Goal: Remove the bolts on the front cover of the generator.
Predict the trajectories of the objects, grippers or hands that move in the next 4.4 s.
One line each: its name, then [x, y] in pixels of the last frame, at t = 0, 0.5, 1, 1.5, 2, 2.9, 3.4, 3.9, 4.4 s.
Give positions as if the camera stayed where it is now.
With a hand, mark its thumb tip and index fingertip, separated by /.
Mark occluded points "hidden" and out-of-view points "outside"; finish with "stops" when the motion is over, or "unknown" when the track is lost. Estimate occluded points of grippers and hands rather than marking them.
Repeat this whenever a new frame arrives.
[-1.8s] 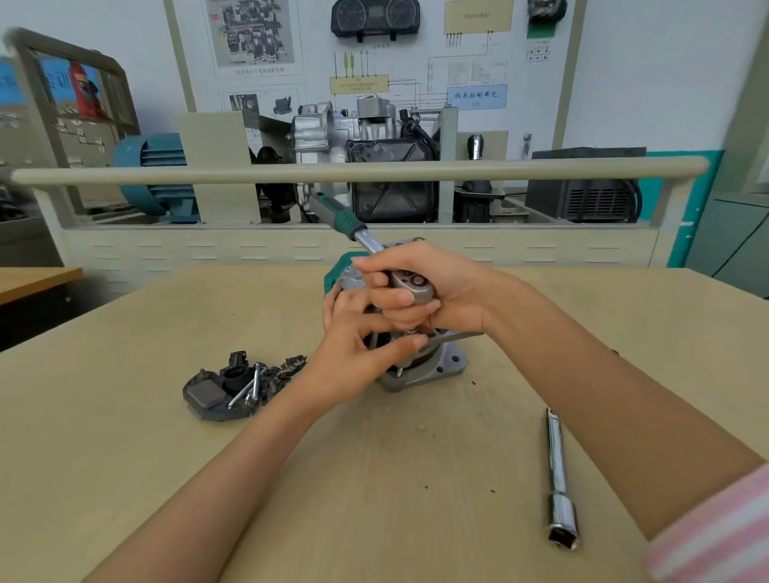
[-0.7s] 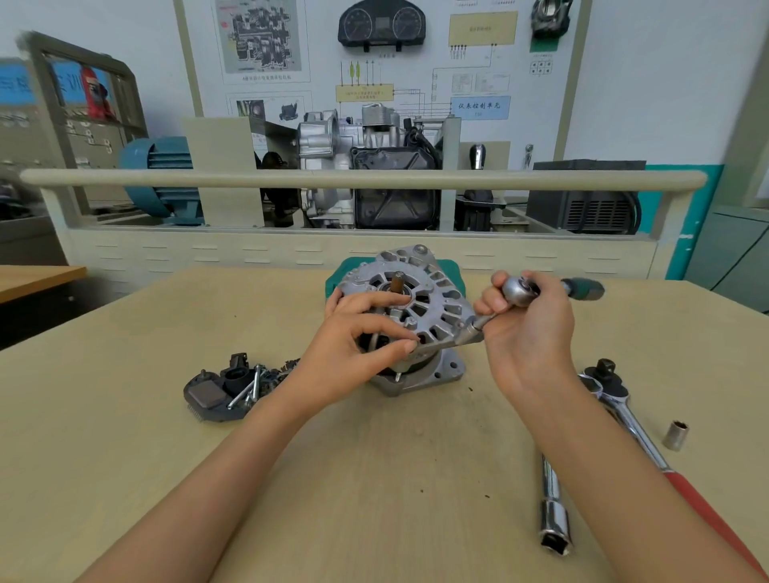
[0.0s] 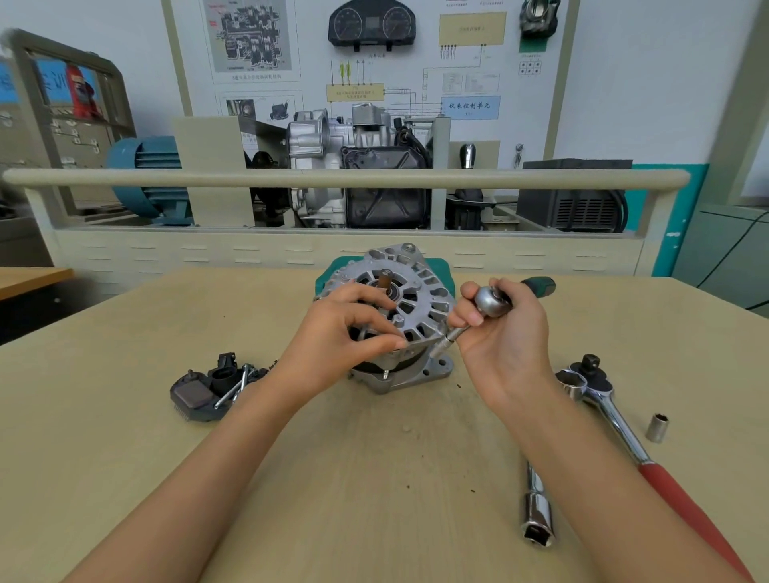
green-handled ratchet wrench: [514, 295] [425, 246] [372, 240] [432, 249] [463, 263] [397, 241] [435, 248] [451, 246] [476, 271]
short chrome extension bar: [457, 333] [401, 318] [402, 315] [404, 318] [401, 319] [407, 313] [404, 315] hidden hidden
small chrome socket: [440, 349] [395, 338] hidden hidden hidden [398, 334] hidden hidden hidden
left hand: [404, 340]/[408, 332] [400, 342]/[410, 306] [406, 338]/[414, 321] [397, 336]/[392, 350] [410, 328]/[400, 329] [407, 331]/[421, 339] [407, 334]/[411, 330] [396, 327]/[401, 325] [379, 326]/[393, 328]
right hand: [486, 279]/[493, 287] [396, 251]/[403, 255] [372, 261]/[355, 252] [416, 249]/[403, 245] [427, 258]/[424, 249] [386, 227]/[387, 238] [426, 234]/[419, 242] [449, 234]/[419, 244] [457, 250]/[430, 253]

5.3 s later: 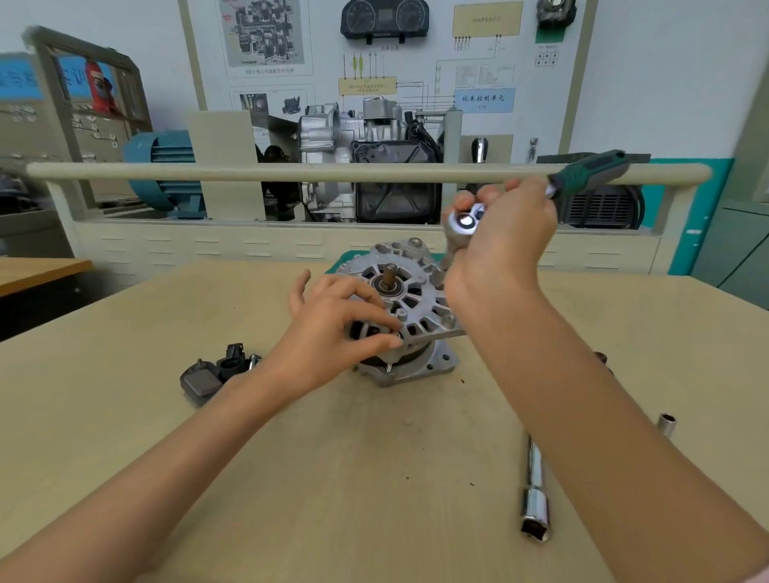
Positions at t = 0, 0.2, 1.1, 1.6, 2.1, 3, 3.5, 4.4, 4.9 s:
green-handled ratchet wrench: [541, 192] [568, 217] [553, 296] [527, 311] [515, 321] [497, 325] [494, 330] [511, 350] [549, 364]
short chrome extension bar: hidden [475, 277] [481, 340] [469, 357] [471, 381] [463, 382] [458, 386] [484, 395] [502, 347]
small chrome socket: hidden [462, 295] [467, 354] [456, 371] [461, 399] [449, 398] [445, 398] hidden hidden
long steel bolt: [401, 319] hidden hidden hidden hidden [386, 330] [259, 343] [245, 369] [245, 369]
left hand: [402, 334]/[407, 320] [409, 332]/[409, 325] [426, 318]/[394, 323] [415, 316]/[386, 323] [404, 307]/[386, 319] [410, 239]/[374, 285] [235, 305]/[227, 349] [482, 419]/[470, 381] [510, 352]/[498, 370]
right hand: [519, 184]/[498, 185] [547, 211]/[530, 210] [533, 290]/[530, 285] [512, 298]/[513, 297] [492, 314]/[492, 313] [456, 308]/[462, 315] [455, 313]/[465, 322] [484, 334]/[472, 329] [522, 302]/[518, 341]

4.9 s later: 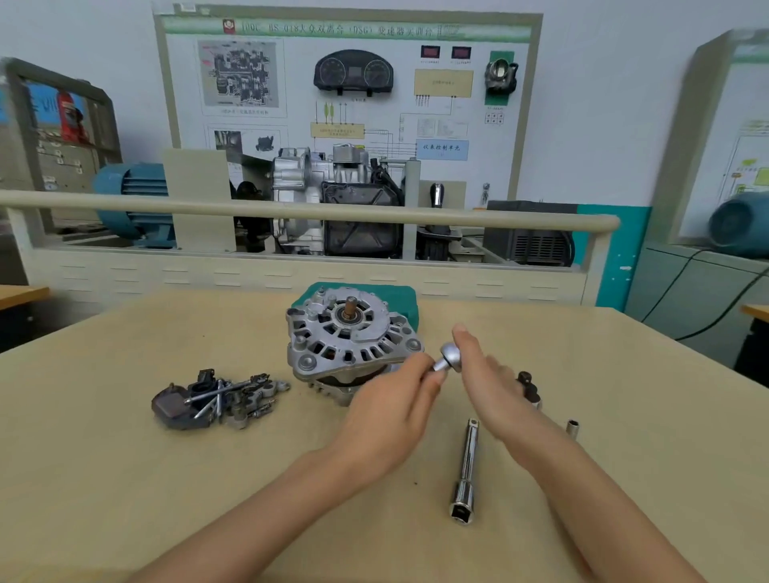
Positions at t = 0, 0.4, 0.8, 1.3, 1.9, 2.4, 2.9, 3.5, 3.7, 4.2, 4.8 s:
green-handled ratchet wrench: [475, 379] [464, 351] [463, 393] [543, 394] [550, 514] [544, 484] stops
short chrome extension bar: [437, 365] [430, 335] [410, 330] [416, 347] [463, 421] [499, 427] [506, 425] [508, 462] [509, 475] stops
small chrome socket: hidden hidden hidden hidden hidden hidden [520, 436] [517, 457] [517, 454] [516, 446] [515, 437]
left hand: [441, 369]/[433, 384] [434, 336]/[437, 355] [405, 324]/[403, 356] [420, 349]/[415, 373] [469, 419]/[454, 439] [498, 445]/[480, 432] [515, 420]/[504, 424] [477, 403]/[493, 389] [487, 408]/[501, 369] [509, 432]/[518, 349] [497, 410]/[503, 378]
right hand: [456, 329]/[458, 363] [434, 286]/[436, 349] [423, 319]/[407, 338] [503, 320]/[497, 330] [511, 441]/[513, 441] [526, 420]/[519, 418] [512, 431]/[501, 424] [510, 457]/[545, 465] [505, 442]/[534, 454] [490, 424]/[501, 435] [507, 427]/[507, 424]

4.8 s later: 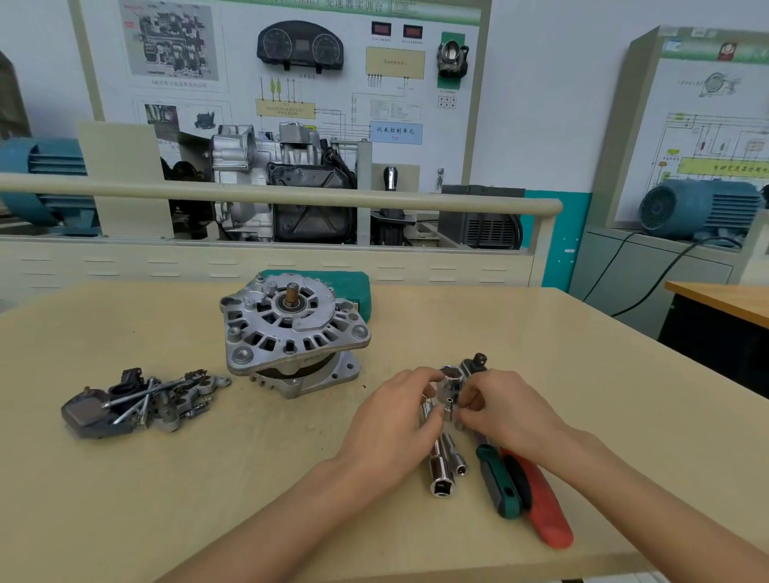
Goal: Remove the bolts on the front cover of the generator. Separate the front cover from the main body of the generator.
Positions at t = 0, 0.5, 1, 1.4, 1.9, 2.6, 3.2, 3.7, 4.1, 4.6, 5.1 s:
silver generator (alternator): [294, 333] [294, 333] [293, 332] [290, 332] [296, 355] [289, 344] [281, 345] [269, 342] [275, 342] [294, 350] [288, 352]
left hand: [442, 392]/[448, 360] [269, 307]/[208, 270] [248, 308]/[266, 308] [239, 294]/[274, 300] [245, 315]/[249, 327] [255, 290]/[281, 307] [230, 299]/[259, 317] [213, 306]/[259, 306] [221, 298]/[265, 305] [235, 305]/[261, 307] [227, 291]/[280, 307]
right hand: [453, 407]/[454, 405] [427, 312]/[438, 309] [312, 300]/[311, 317] [316, 304]/[308, 319] [337, 317]/[358, 321] [288, 351]/[300, 296] [277, 350]/[283, 284] [267, 353]/[356, 246] [276, 362]/[326, 290] [296, 380]/[341, 296] [298, 361]/[381, 277]

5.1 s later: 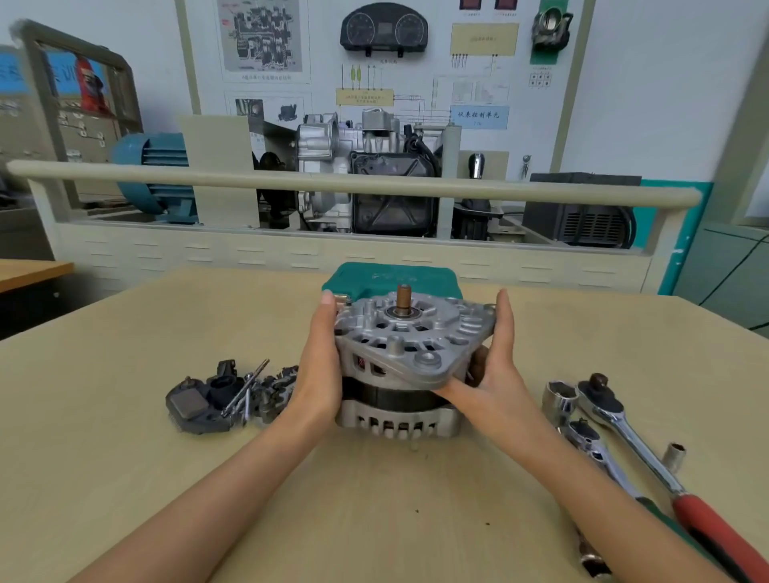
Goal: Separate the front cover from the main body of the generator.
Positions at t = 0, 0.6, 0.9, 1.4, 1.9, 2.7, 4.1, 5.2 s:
silver generator (alternator): [405, 364] [411, 362] [414, 363] [435, 355] [429, 356] [415, 384] [411, 360] [418, 314]
left hand: [335, 288]/[389, 309] [333, 314]/[389, 326] [340, 321]/[368, 328] [393, 375]/[381, 315] [401, 276]/[412, 315] [378, 307]/[395, 300] [411, 314]/[399, 298] [390, 281]/[389, 276]
right hand: [420, 378]/[506, 279] [430, 376]/[519, 296] [422, 374]/[483, 301] [441, 332]/[501, 311] [457, 338]/[503, 292] [453, 313]/[444, 305] [428, 301]/[462, 270] [405, 291]/[417, 289]

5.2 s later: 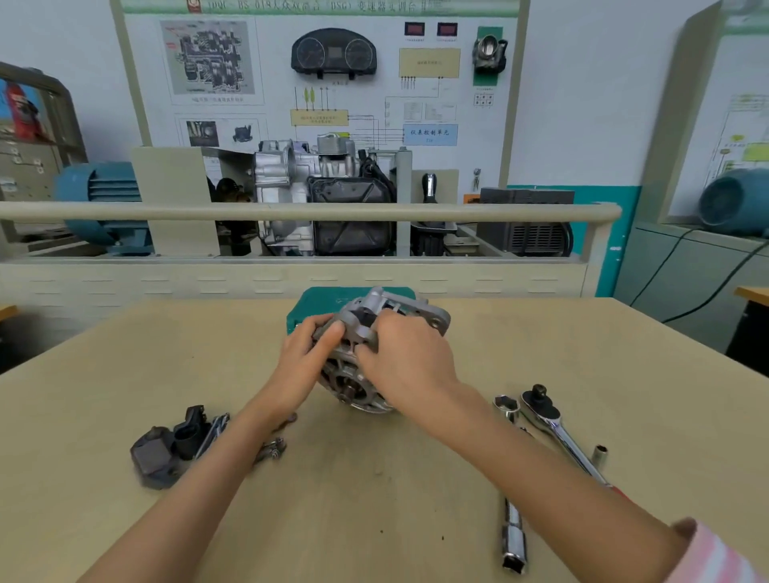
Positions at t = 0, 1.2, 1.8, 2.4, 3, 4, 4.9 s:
silver generator (alternator): [375, 351] [385, 382] stops
red-handled ratchet wrench: [597, 476] [597, 476] [597, 476] [622, 488] [551, 326] [520, 331] [486, 360]
left hand: [346, 324]/[347, 315] [350, 277]/[350, 314] [350, 296]/[353, 316] [350, 297]/[351, 315] [350, 292]/[325, 302] [343, 298]/[339, 325] [374, 296]/[363, 325]
right hand: [361, 332]/[373, 328] [402, 304]/[409, 321] [554, 416]/[574, 429] [593, 487]/[633, 496] [521, 314]/[550, 340] [523, 339]/[532, 345] [490, 363]/[500, 371]

